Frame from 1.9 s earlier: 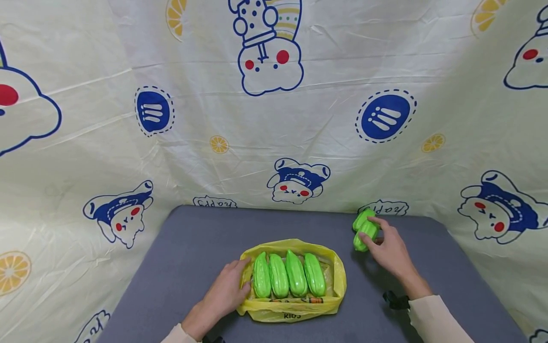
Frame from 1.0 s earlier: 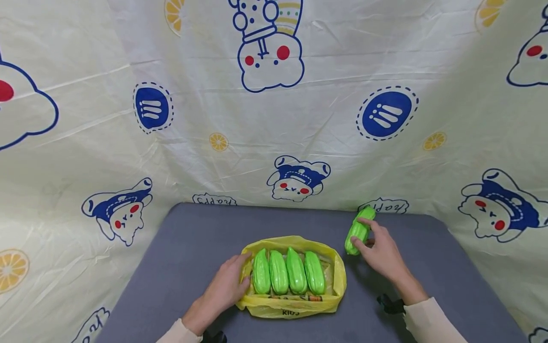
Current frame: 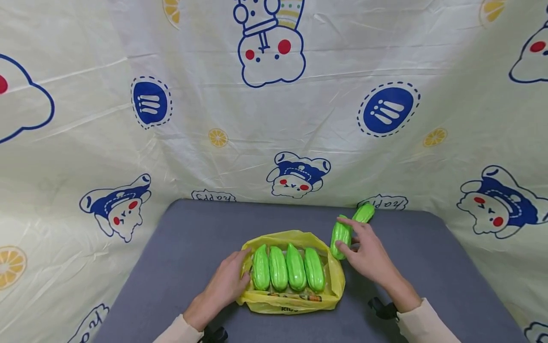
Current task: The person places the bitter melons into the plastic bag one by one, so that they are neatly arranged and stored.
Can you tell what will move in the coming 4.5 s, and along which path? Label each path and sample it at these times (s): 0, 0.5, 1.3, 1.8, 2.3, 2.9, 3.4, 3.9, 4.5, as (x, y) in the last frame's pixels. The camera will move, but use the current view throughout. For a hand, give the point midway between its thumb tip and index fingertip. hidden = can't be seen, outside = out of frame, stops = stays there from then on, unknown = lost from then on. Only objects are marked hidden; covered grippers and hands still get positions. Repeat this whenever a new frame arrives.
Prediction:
green bitter melon: (341, 238) (332, 236) (313, 244) (304, 252) (297, 257) (293, 261) (291, 265) stops
right hand: (344, 229) (336, 227) (313, 238) (306, 245) (300, 249) (294, 253) (292, 257) (291, 259) (297, 256)

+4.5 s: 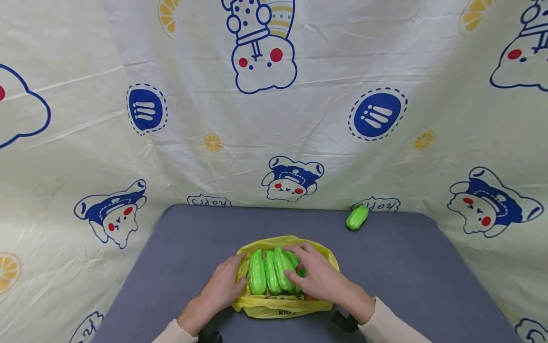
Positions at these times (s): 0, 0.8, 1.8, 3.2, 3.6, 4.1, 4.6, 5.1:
right hand: (291, 258) (319, 231) (360, 214) (365, 209) (367, 212) stops

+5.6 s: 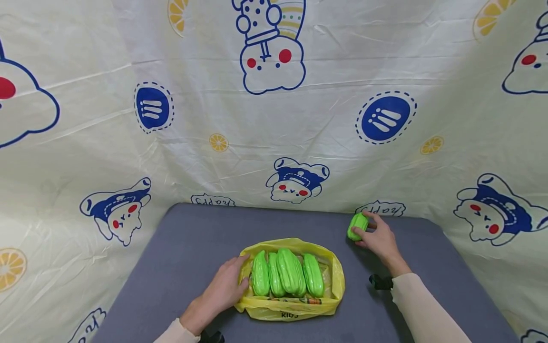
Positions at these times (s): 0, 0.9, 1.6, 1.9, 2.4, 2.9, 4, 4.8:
green bitter melon: (358, 227) (353, 234) (346, 240) (344, 241) (342, 239) (336, 243) (319, 258) (313, 270)
right hand: (366, 219) (360, 226) (353, 233) (351, 234) (348, 233) (342, 236) (325, 252) (316, 261)

